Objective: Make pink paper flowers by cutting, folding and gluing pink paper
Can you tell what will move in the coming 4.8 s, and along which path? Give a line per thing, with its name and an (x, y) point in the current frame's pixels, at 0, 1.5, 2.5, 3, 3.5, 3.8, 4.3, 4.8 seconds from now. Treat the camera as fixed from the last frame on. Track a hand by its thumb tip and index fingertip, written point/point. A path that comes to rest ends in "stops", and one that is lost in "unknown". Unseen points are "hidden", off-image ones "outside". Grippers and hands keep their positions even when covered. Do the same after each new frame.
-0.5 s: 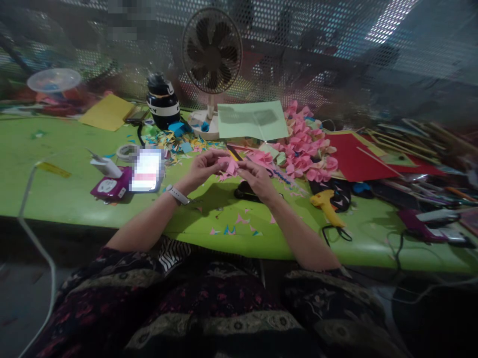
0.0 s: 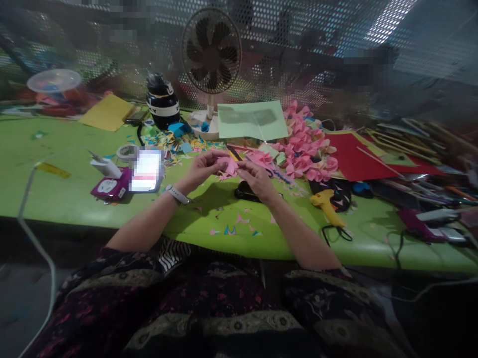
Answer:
folded pink paper flower: (229, 167) (234, 175) (233, 173) (232, 175) (230, 174) (232, 169) stops
left hand: (226, 164)/(227, 156) (234, 174)/(234, 164) (235, 182)/(236, 170) (235, 183)/(234, 181) (236, 181)/(230, 181) (235, 177)/(231, 166) (228, 171)/(233, 158) (228, 166)/(231, 161)
right hand: (234, 171)/(229, 168) (235, 177)/(225, 169) (235, 178)/(230, 179) (231, 181)/(223, 177) (235, 173)/(232, 171) (238, 167)/(237, 168) stops

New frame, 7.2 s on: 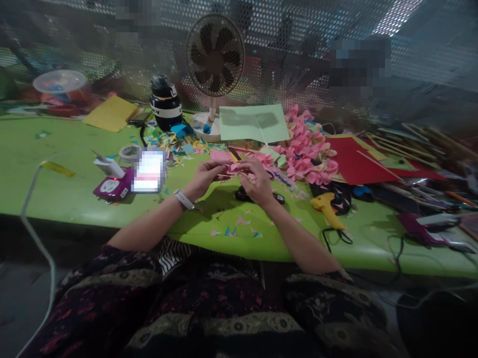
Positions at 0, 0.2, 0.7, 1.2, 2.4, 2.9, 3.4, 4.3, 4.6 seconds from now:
left hand: (229, 168)/(231, 164) (230, 169)/(232, 165) (232, 171)/(233, 160) (232, 172)/(233, 157) (230, 171)/(228, 153) (233, 172)/(232, 165) (226, 162)/(229, 154) stops
right hand: (239, 173)/(236, 171) (238, 173)/(238, 171) (239, 172)/(235, 166) (240, 171)/(236, 170) (234, 173)/(226, 167) (238, 171)/(232, 168) stops

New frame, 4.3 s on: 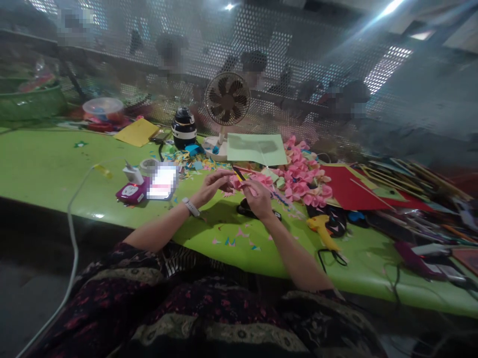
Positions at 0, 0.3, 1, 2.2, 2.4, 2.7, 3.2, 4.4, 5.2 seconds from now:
left hand: (230, 176)/(235, 174) (230, 178)/(234, 174) (231, 181)/(234, 176) (231, 177)/(231, 179) (232, 179)/(232, 181) (234, 183)/(234, 183) (231, 186)/(238, 181) (229, 186)/(238, 184) (234, 187)/(234, 186)
right hand: (243, 185)/(239, 183) (243, 185)/(238, 184) (244, 186)/(238, 184) (253, 177)/(251, 173) (248, 179)/(246, 176) (247, 181)/(244, 179) (244, 187)/(239, 181) (245, 188)/(236, 183) (241, 189)/(236, 184)

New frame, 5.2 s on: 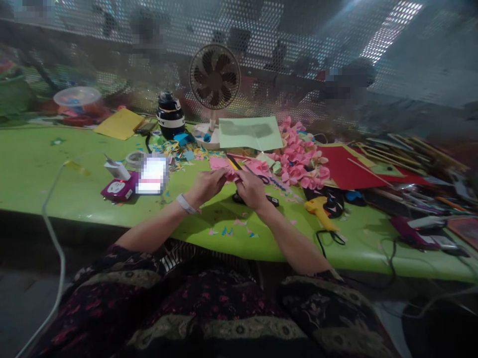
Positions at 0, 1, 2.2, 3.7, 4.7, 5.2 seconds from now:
left hand: (228, 176)/(229, 175) (224, 184)/(233, 172) (227, 173)/(229, 165) (228, 170)/(227, 168) (234, 176)/(228, 177) (235, 174)/(233, 178)
right hand: (236, 177)/(230, 172) (232, 188)/(224, 170) (237, 175)/(233, 173) (236, 175)/(238, 168) (235, 172)/(238, 175) (235, 171)/(240, 175)

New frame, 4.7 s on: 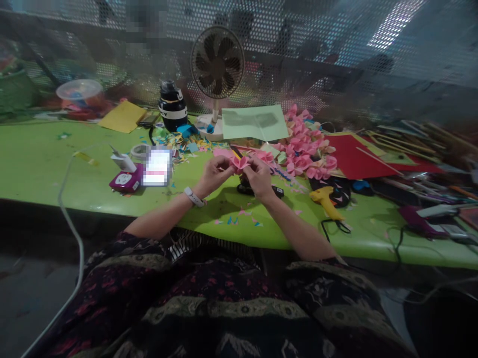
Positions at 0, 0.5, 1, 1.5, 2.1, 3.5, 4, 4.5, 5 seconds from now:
folded pink paper flower: (238, 165) (239, 162) (238, 160) (236, 160) (237, 160) (228, 181) stops
left hand: (239, 167)/(232, 168) (240, 165)/(237, 169) (238, 164)/(235, 167) (236, 162)/(231, 167) (238, 164)/(233, 168) (212, 169)/(210, 167) (213, 164)/(213, 164) (219, 157)/(217, 156) (208, 172)/(206, 171)
right hand: (240, 163)/(243, 166) (239, 162)/(245, 166) (241, 164)/(252, 160) (235, 167)/(239, 170) (240, 167)/(239, 170) (257, 156)/(252, 157) (280, 156)/(278, 160) (282, 178)/(281, 174) (284, 172)/(284, 172)

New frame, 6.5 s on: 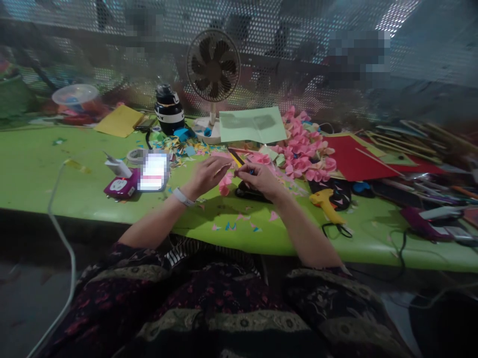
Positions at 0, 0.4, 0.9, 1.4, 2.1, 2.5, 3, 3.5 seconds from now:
left hand: (228, 168)/(232, 161) (235, 168)/(235, 161) (234, 170)/(232, 171) (232, 169)/(233, 162) (238, 171)/(239, 168) (235, 165)/(235, 164) (237, 172)/(238, 169) (238, 171)/(237, 171)
right hand: (233, 173)/(238, 177) (235, 170)/(238, 174) (233, 172)/(235, 176) (234, 171)/(238, 174) (240, 161)/(238, 164) (244, 163)/(241, 165) (238, 167)/(238, 156) (238, 172)/(238, 147)

